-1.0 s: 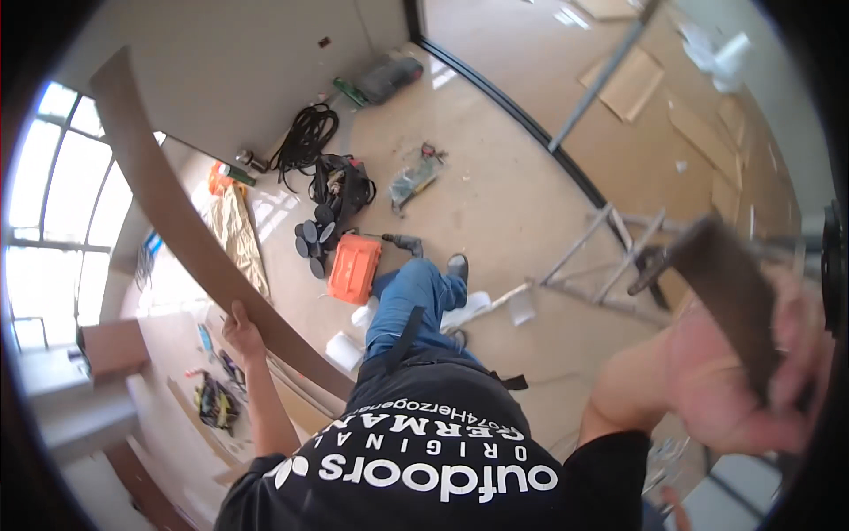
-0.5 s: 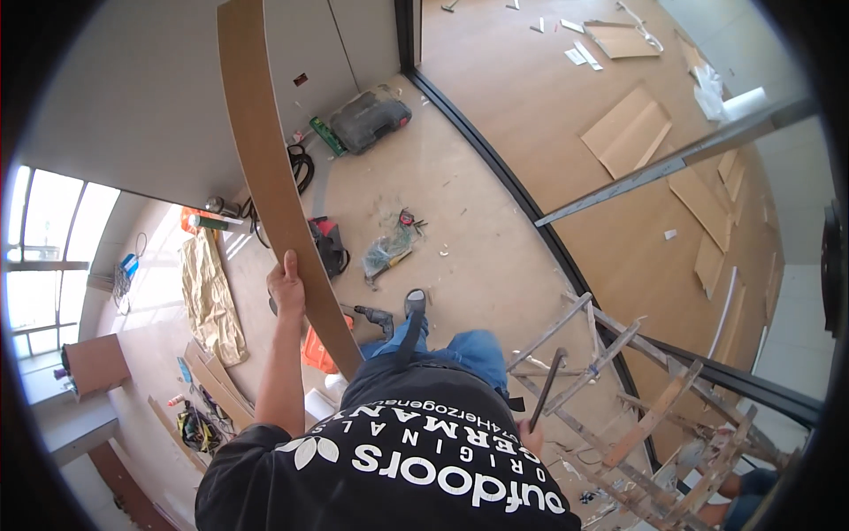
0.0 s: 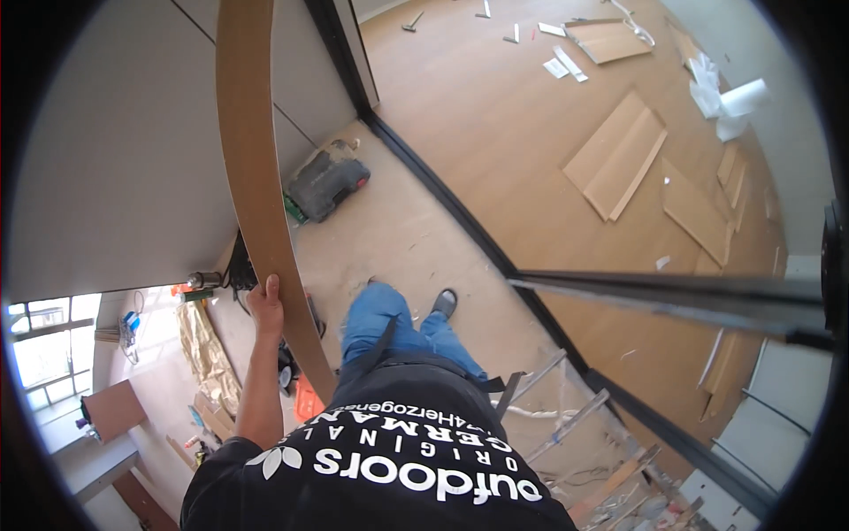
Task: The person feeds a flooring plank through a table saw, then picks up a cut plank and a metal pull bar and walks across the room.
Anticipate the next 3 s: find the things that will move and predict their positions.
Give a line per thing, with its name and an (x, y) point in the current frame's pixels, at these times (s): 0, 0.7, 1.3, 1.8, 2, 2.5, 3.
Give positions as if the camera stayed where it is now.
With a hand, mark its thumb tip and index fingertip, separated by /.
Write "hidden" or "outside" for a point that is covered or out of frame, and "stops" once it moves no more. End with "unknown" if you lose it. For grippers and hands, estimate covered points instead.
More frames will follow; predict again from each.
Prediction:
long wooden flooring plank: (260, 212) (386, 33) outside outside outside outside outside
dark metal pull bar: hidden hidden (548, 30) outside outside outside outside
left hand: (275, 280)/(275, 292) (362, 58)/(359, 75) (423, 1)/(416, 11) outside outside outside outside
right hand: (516, 402)/(514, 408) (522, 184)/(521, 197) (562, 37)/(568, 43) outside outside outside outside

